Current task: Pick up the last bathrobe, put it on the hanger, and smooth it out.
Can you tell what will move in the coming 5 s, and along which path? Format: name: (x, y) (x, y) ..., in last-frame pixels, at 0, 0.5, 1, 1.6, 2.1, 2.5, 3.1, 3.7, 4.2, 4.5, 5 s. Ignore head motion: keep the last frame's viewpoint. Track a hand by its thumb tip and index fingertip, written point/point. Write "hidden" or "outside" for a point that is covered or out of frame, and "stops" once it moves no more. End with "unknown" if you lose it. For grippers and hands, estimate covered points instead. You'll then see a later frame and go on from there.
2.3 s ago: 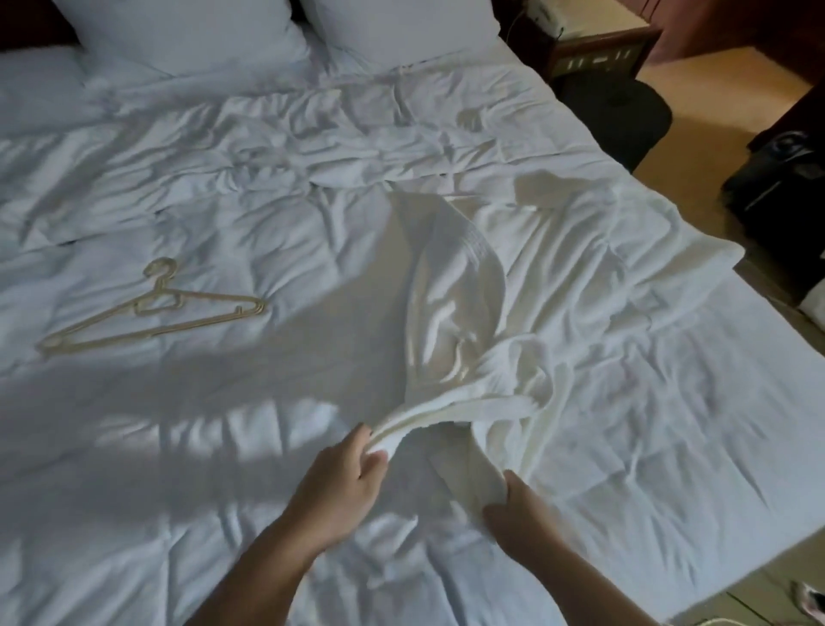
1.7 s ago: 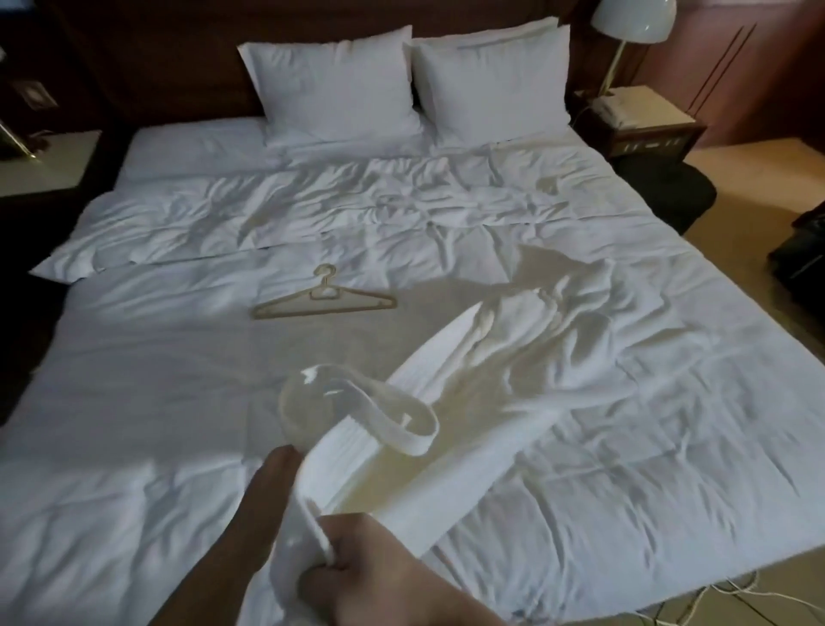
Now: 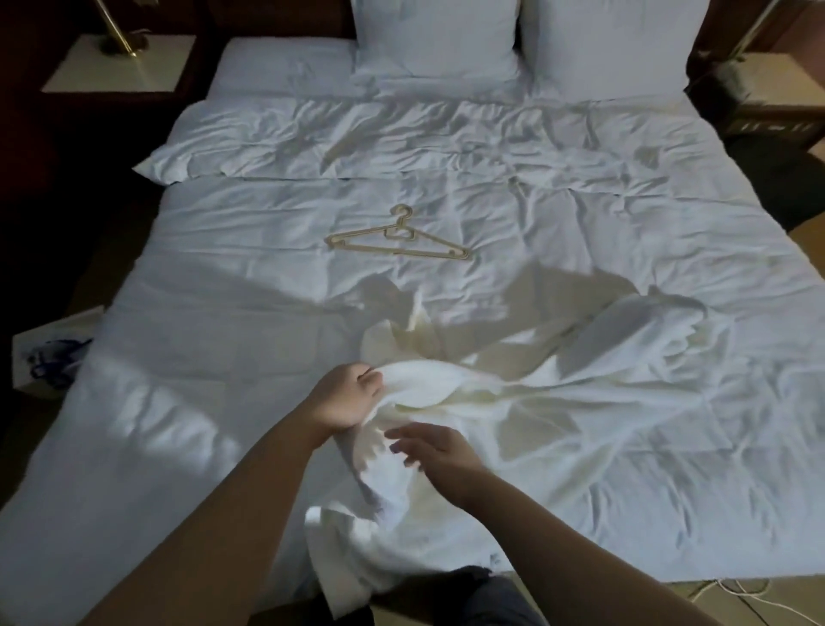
white bathrobe: (509, 413) (466, 387) (454, 351) (432, 318) (385, 295) (384, 291) (405, 290) (471, 315) (465, 333) stops
beige plastic hanger: (400, 236) (400, 236) (400, 236) (400, 236) (400, 236) (403, 262) (456, 265) (412, 406) (379, 411) (375, 408) (388, 407)
left hand: (377, 376)/(365, 397) (268, 285)/(278, 295) (379, 307)/(374, 311) (372, 285)/(372, 298) (361, 293)/(367, 304) (353, 298)/(352, 314) (353, 299)/(353, 311) (362, 319)/(366, 327) (381, 320)/(376, 332) (376, 329)/(371, 336) (390, 324)/(391, 330)
right hand: (402, 447)/(387, 434) (438, 315)/(441, 309) (392, 304)/(400, 298) (404, 269)/(405, 270) (378, 231)/(392, 221) (379, 252)/(402, 243) (456, 238)/(449, 229) (423, 370)/(414, 360) (392, 377)/(382, 371) (388, 375)/(377, 372) (397, 375)/(385, 367)

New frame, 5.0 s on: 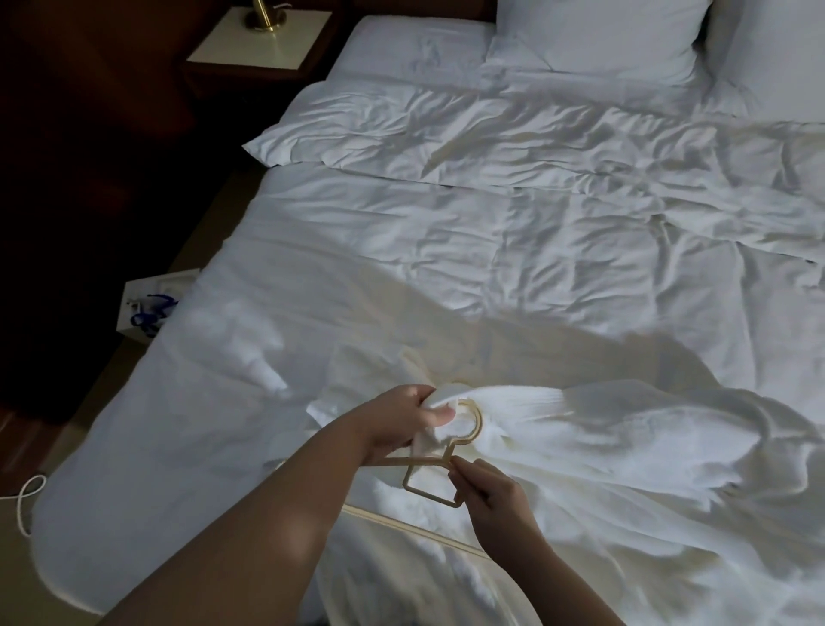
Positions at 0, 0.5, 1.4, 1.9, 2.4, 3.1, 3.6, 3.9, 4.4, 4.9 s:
white bathrobe: (574, 503) (575, 512) (555, 503) (549, 502) (559, 494) (573, 481) (570, 483) (561, 496) (561, 514) (527, 433)
beige plastic hanger: (434, 483) (460, 491) (523, 425) (516, 400) (514, 383) (466, 373) (507, 328) (497, 353) (499, 341) (487, 333)
left hand: (458, 412)/(458, 416) (483, 400)/(489, 407) (440, 396)/(433, 362) (435, 430)/(446, 398) (464, 362)/(444, 349) (430, 352)/(408, 338) (463, 316)/(450, 320) (457, 325)/(445, 334) (406, 349)/(401, 344) (421, 312)/(411, 308)
right hand: (453, 475)/(440, 467) (475, 471)/(462, 455) (543, 417)/(535, 412) (538, 395)/(531, 386) (544, 376)/(533, 362) unknown

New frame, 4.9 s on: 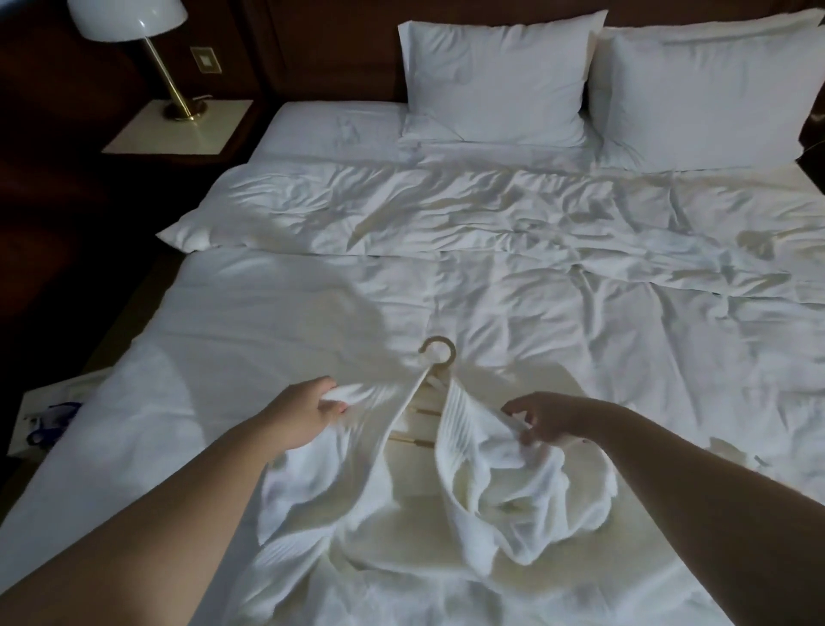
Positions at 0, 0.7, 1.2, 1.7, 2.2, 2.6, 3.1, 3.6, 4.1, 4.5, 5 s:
white bathrobe: (464, 542) (474, 582) (482, 614) (483, 625) outside outside (460, 622) (460, 618) (450, 623) (436, 566) (363, 530)
beige plastic hanger: (424, 409) (424, 366) stops

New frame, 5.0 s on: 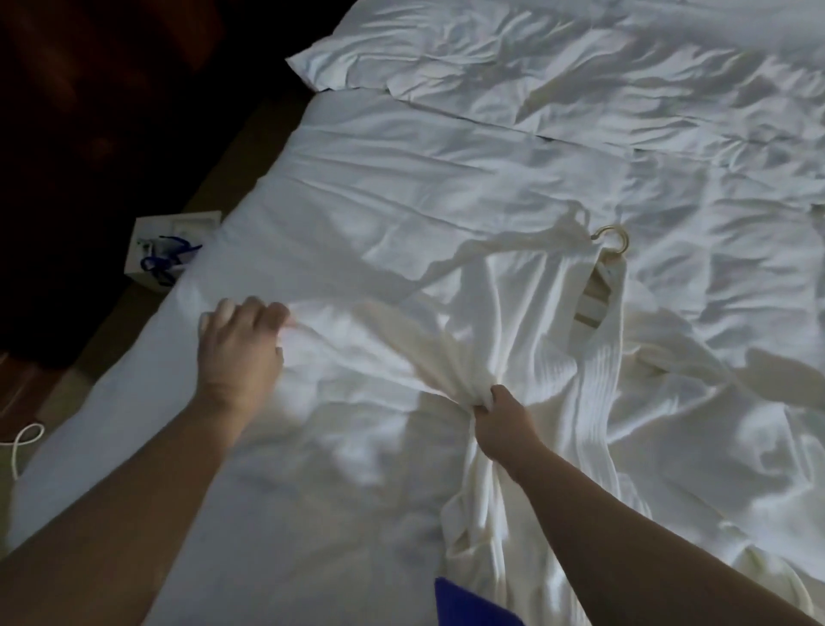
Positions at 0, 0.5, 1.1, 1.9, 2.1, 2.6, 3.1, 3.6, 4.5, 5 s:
white bathrobe: (586, 471) (573, 468) (620, 467) (667, 436) (663, 434) (626, 438) (617, 444) (624, 444) (632, 513) (626, 553)
left hand: (260, 345)/(276, 323) (390, 324)/(372, 316) (640, 412)/(574, 388) (657, 461)/(624, 467) (674, 441)/(630, 459) (594, 453)/(598, 461) (632, 394)/(602, 393) (639, 375)/(597, 396) outside/(633, 620) outside

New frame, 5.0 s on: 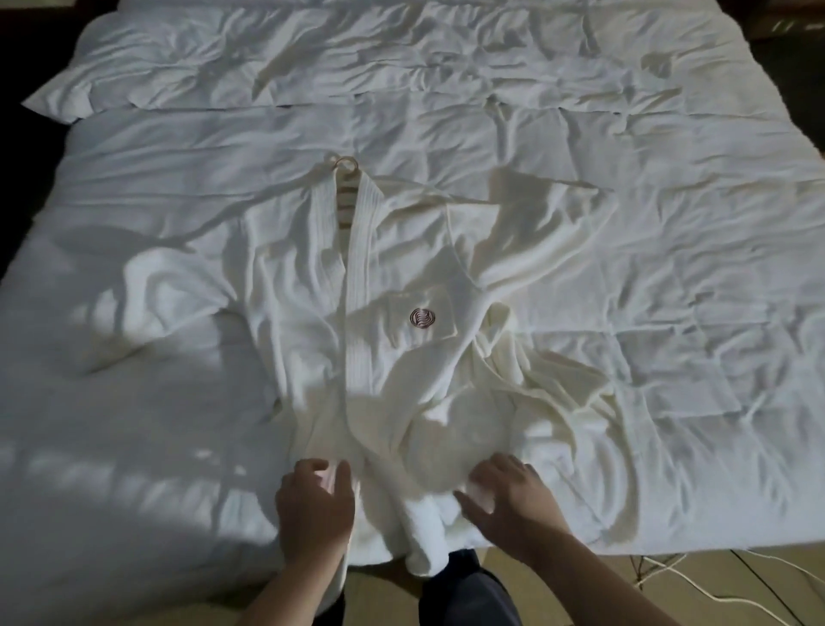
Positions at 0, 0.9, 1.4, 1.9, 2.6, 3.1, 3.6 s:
white bathrobe: (387, 361) (383, 382) (362, 325) (341, 265) (339, 267) hidden hidden
beige plastic hanger: (346, 207) (346, 207) (346, 207) (340, 202) (332, 181) outside hidden
left hand: (347, 465)/(330, 473) (289, 447)/(290, 472) unknown
right hand: (459, 497)/(477, 487) (405, 438)/(405, 444) (360, 239)/(364, 235) (367, 201)/(375, 175) (390, 176)/(389, 165) unknown

